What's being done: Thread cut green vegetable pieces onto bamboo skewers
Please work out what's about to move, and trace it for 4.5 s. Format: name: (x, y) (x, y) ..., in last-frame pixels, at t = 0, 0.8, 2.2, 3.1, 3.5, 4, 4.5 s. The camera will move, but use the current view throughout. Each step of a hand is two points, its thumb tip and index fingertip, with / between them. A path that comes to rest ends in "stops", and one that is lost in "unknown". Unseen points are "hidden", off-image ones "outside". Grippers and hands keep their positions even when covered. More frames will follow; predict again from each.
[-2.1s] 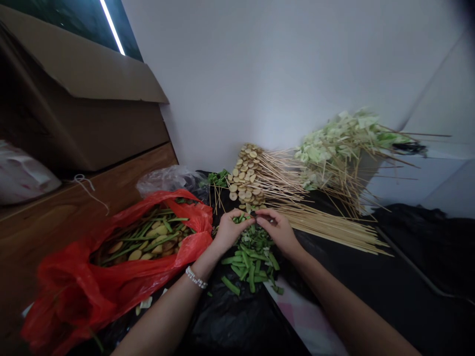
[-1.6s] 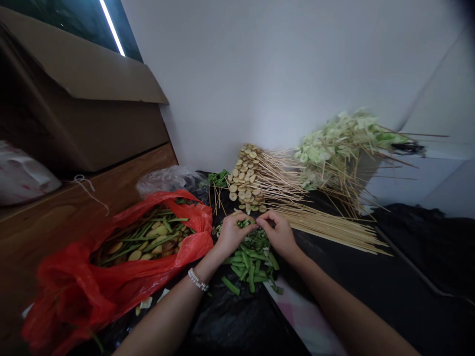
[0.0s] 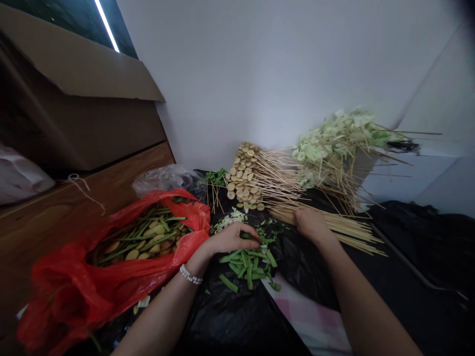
cut green vegetable piece: hidden hidden (230, 202) (230, 206) (232, 210) (247, 219) (253, 213)
left hand: (260, 244)/(263, 242) (249, 254)/(246, 244) (228, 206)/(230, 203) (230, 208)/(229, 204) (233, 210)/(231, 206) (246, 218)/(243, 216) (243, 225)/(242, 223)
right hand: (301, 221)/(297, 219) (281, 214)/(281, 218) (263, 223)/(255, 216) (262, 226)/(254, 219) (260, 227)/(256, 228) (258, 227)/(254, 229) (263, 218)/(261, 219)

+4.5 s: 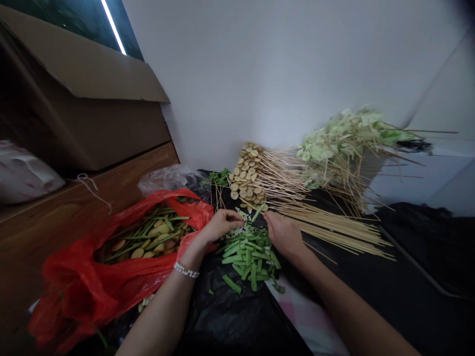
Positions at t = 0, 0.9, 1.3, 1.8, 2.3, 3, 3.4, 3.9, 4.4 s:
left hand: (247, 225)/(246, 223) (237, 205)/(234, 205) (234, 203)/(233, 202) (234, 205)/(233, 202) (233, 208)/(234, 202) (232, 207)/(234, 201) (235, 207)/(234, 202) (233, 207)/(233, 203) (236, 209)/(236, 206)

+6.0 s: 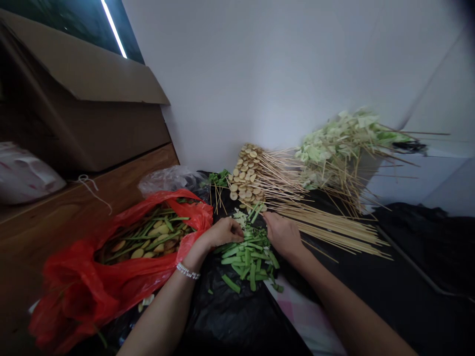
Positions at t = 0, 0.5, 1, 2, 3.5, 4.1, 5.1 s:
cut green vegetable piece: hidden (236, 214) (232, 202) (235, 207) (253, 205) (252, 207) (247, 211)
cut green vegetable piece: hidden hidden hidden hidden hidden (249, 243) (232, 208)
left hand: (245, 241)/(243, 240) (243, 218)/(241, 216) (231, 204)/(231, 204) (235, 207)/(234, 206) (248, 223)/(247, 222) (250, 249)/(255, 245) (235, 207)/(230, 206)

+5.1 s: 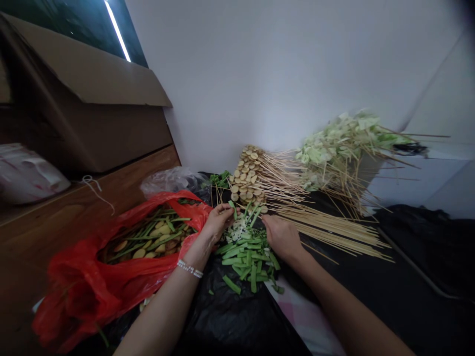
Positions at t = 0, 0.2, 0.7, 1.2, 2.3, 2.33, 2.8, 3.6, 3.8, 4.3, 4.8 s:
cut green vegetable piece: (233, 209) (231, 205) (234, 207) (235, 205) (237, 207) (237, 207) (242, 210) (250, 203) (250, 203) (247, 205) (243, 210)
cut green vegetable piece: hidden hidden hidden hidden hidden hidden hidden hidden (243, 234) (234, 202) (234, 202)
left hand: (237, 208)/(231, 207) (236, 207)/(232, 204) (236, 208)/(235, 203) (235, 208)/(234, 204) (237, 209)/(236, 209) (238, 209)/(236, 209) (241, 213)/(239, 212) (250, 245)/(249, 242) (252, 243)/(250, 241) (238, 209)/(236, 207) (237, 206)/(235, 204)

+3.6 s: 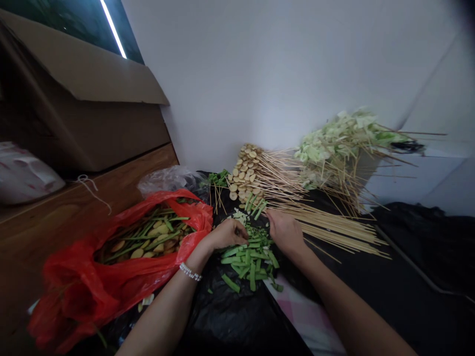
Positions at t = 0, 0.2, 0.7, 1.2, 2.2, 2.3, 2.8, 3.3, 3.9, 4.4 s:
thin bamboo skewer: (291, 229) (291, 229) (289, 231) (286, 233) (284, 233) (285, 233) (282, 235) (283, 233) (268, 225) (231, 201)
cut green vegetable piece: (260, 210) (261, 210) (258, 211) (254, 215) (253, 217) (253, 217) (252, 218) (253, 216) (232, 207) (217, 178)
cut green vegetable piece: (257, 207) (257, 207) (255, 208) (250, 212) (249, 214) (249, 214) (248, 215) (249, 212) (229, 203) (215, 175)
cut green vegetable piece: (252, 204) (252, 204) (250, 206) (246, 210) (244, 211) (245, 211) (244, 212) (246, 209) (226, 200) (212, 172)
cut green vegetable piece: (249, 202) (249, 202) (246, 204) (241, 209) (241, 209) (241, 209) (241, 210) (243, 206) (223, 197) (210, 170)
cut green vegetable piece: hidden (242, 232) (233, 201) (233, 201) (235, 204) (236, 204) (237, 206) (240, 204) (220, 195) (207, 168)
left hand: (249, 244)/(248, 241) (251, 242)/(248, 240) (236, 208)/(235, 206) (235, 205)/(234, 202) (236, 208)/(235, 206) (236, 209)/(236, 207) (238, 211)/(237, 208) (241, 210)/(240, 211) (226, 199)/(224, 203) (209, 198)/(218, 198)
right hand: (269, 216)/(266, 215) (269, 216)/(266, 215) (267, 218)/(264, 218) (262, 222)/(260, 225) (261, 223)/(260, 228) (262, 223)/(259, 227) (261, 224)/(256, 228) (262, 221)/(258, 225) (279, 235)/(281, 242) (236, 208)/(234, 214)

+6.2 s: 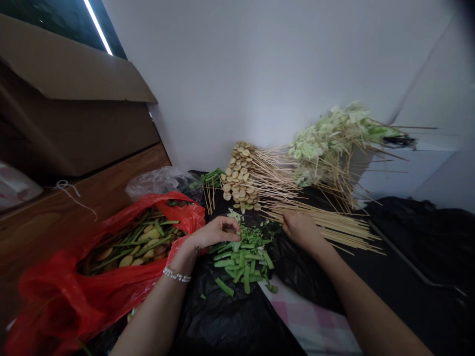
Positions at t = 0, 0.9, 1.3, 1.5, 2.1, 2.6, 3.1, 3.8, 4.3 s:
thin bamboo skewer: (308, 232) (292, 232) (291, 236) (290, 237) (291, 238) (290, 240) (290, 242) (292, 244) (294, 238)
cut green vegetable piece: hidden (232, 213) (233, 206) (232, 207) (233, 211) (234, 211) (235, 213) (237, 214) (243, 208)
left hand: (242, 240)/(241, 236) (234, 215)/(233, 212) (233, 213)/(232, 210) (233, 213)/(232, 210) (232, 213)/(232, 210) (234, 214)/(233, 211) (235, 217)/(234, 213) (238, 220)/(237, 216) (246, 228)/(245, 227)
right hand: (285, 222)/(284, 221) (271, 225)/(263, 220) (270, 229)/(259, 222) (270, 230)/(259, 223) (269, 230)/(260, 224) (268, 232)/(259, 226) (268, 234)/(259, 230) (269, 234)/(259, 232) (271, 227)/(264, 224)

